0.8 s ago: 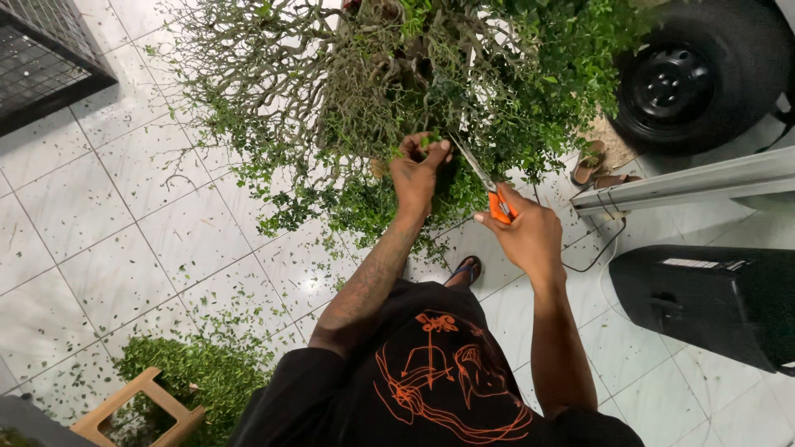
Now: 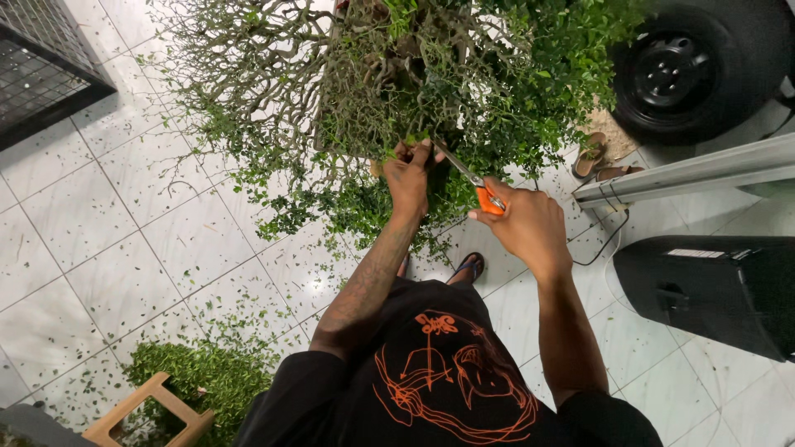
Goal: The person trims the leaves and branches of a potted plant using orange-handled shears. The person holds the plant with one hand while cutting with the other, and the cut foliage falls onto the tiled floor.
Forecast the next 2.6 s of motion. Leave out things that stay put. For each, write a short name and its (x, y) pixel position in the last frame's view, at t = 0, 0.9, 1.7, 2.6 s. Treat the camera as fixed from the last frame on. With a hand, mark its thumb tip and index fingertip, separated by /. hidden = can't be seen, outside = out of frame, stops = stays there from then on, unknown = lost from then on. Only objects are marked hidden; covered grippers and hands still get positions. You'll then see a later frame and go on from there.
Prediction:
right hand: (477, 213)/(483, 182) (463, 218)/(479, 183) (471, 219)/(488, 184) (468, 231)/(482, 197)

